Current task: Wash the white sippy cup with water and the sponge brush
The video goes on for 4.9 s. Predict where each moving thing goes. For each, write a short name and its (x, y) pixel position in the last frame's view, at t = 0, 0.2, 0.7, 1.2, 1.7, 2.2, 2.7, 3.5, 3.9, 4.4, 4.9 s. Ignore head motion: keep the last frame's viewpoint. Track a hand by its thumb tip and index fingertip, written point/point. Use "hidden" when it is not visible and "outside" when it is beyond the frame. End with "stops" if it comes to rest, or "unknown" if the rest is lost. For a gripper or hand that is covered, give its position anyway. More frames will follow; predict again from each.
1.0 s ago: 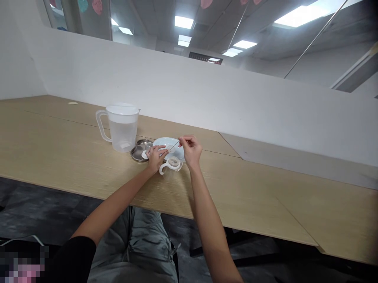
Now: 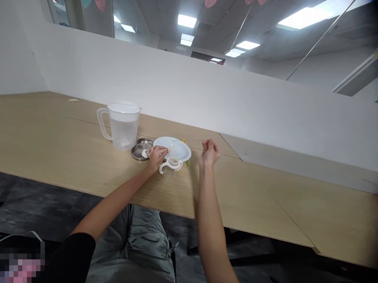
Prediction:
thin wire straw brush: (187, 141) (183, 146) (182, 146) (177, 148) hidden hidden hidden hidden hidden hidden hidden
clear weighted straw: (162, 152) (161, 152) (162, 152) (162, 152) (167, 151) (169, 147) (174, 154) (177, 144) (184, 143) (176, 150) (173, 161)
left hand: (167, 151)/(170, 152) (167, 151)/(169, 151) (166, 151)/(168, 151) (167, 151)/(168, 150) (170, 154)/(171, 153) (158, 142)/(163, 147) (173, 160)/(176, 158) (176, 166)/(175, 159) (176, 166)/(173, 159) (175, 165)/(174, 159) (152, 142)/(152, 148)
right hand: (213, 137)/(211, 142) (200, 141)/(200, 147) (193, 148)/(197, 147) (185, 145)/(183, 144) (171, 152)/(171, 150) (176, 146)/(176, 146) (175, 155)/(173, 155) (179, 136)/(181, 137) (183, 133)/(186, 134) (178, 144)/(177, 143) (175, 160)/(174, 158)

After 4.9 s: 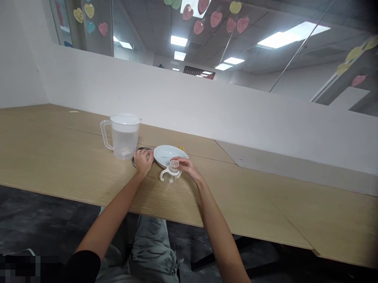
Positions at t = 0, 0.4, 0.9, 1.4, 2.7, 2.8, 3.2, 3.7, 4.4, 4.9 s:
clear weighted straw: (173, 169) (173, 170) (174, 173) (174, 173) hidden hidden (175, 164) (175, 160) (174, 167) hidden
white screw lid with spout: (147, 156) (147, 157) hidden hidden (177, 157) (178, 158) (180, 158) (182, 155) (175, 156) (175, 165)
left hand: (152, 151)/(152, 157) (150, 151)/(150, 157) (149, 150)/(150, 155) (149, 159)/(150, 158) (169, 160)/(173, 158) (169, 160)/(172, 158) (170, 156)/(172, 156) (170, 161)/(174, 158) (178, 175)/(172, 150) (177, 177)/(173, 154)
right hand: (175, 168)/(174, 165) (177, 166)/(175, 166) (188, 155)/(184, 161) (192, 154)/(188, 159) (173, 163)/(174, 152) (174, 163)/(174, 152) (177, 162)/(175, 152) (178, 159)/(179, 150) (179, 156)/(178, 149) (177, 162)/(174, 160)

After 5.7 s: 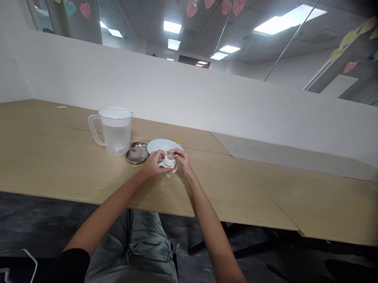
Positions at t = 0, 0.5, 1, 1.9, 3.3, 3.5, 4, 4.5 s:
left hand: (172, 169)/(165, 158) (172, 169)/(165, 159) (172, 169)/(165, 159) (171, 170)/(168, 152) stops
right hand: (174, 158)/(169, 154) (172, 156)/(171, 154) (175, 154)/(173, 157) (174, 153)/(168, 148) (178, 150)/(169, 153) (179, 154)/(173, 157) (173, 165)/(165, 154) (169, 164)/(166, 152)

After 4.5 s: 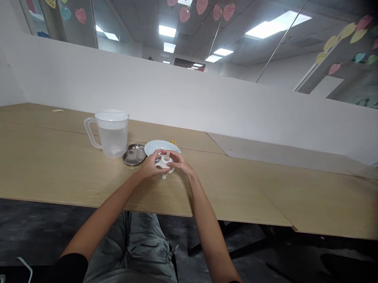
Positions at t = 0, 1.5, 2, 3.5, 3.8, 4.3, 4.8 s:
clear dome cap: (134, 154) (135, 151) (142, 137) (170, 157) stops
left hand: (169, 170)/(165, 152) (141, 155)/(143, 148) (142, 143)/(135, 136) (165, 165)/(168, 150) (165, 165)/(168, 151) (167, 167)/(166, 150) (168, 172)/(165, 148)
right hand: (166, 165)/(163, 154) (165, 162)/(162, 152) (176, 149)/(164, 150) (170, 161)/(171, 150) stops

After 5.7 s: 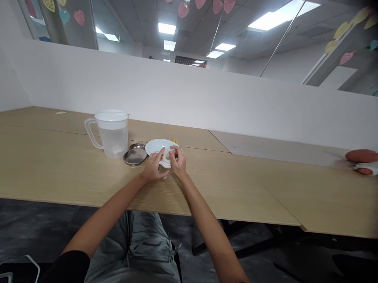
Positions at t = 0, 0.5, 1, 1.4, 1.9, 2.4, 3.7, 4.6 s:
clear weighted straw: hidden hidden hidden hidden hidden hidden (168, 162) (172, 154)
white screw lid with spout: (167, 159) (168, 159) (168, 159) (168, 158) (168, 158) (168, 158) (170, 154) (180, 145)
clear dome cap: (169, 154) (173, 150) (182, 146) (181, 150) hidden hidden hidden hidden
right hand: (170, 152)/(169, 149) (175, 151)/(177, 143) (178, 146)/(188, 141) (176, 146)/(179, 145) unknown

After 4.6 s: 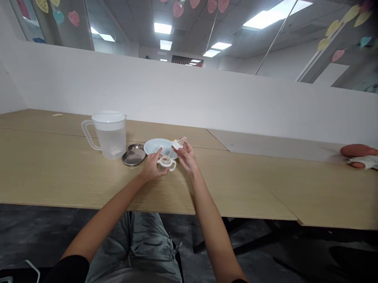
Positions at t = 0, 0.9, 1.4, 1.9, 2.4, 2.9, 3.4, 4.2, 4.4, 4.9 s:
white screw lid with spout: (178, 145) (186, 143) (179, 145) (176, 147) (173, 148) (174, 148) (176, 147) (175, 149) (174, 151) (166, 153)
right hand: (178, 148)/(180, 140) (185, 144)/(189, 141) (177, 146)/(181, 143) (173, 147)/(176, 145) (169, 151)/(172, 147) (170, 150)/(176, 148) (173, 150)/(180, 148) (171, 152)/(179, 140) (169, 153)/(176, 146) (170, 155)/(168, 155)

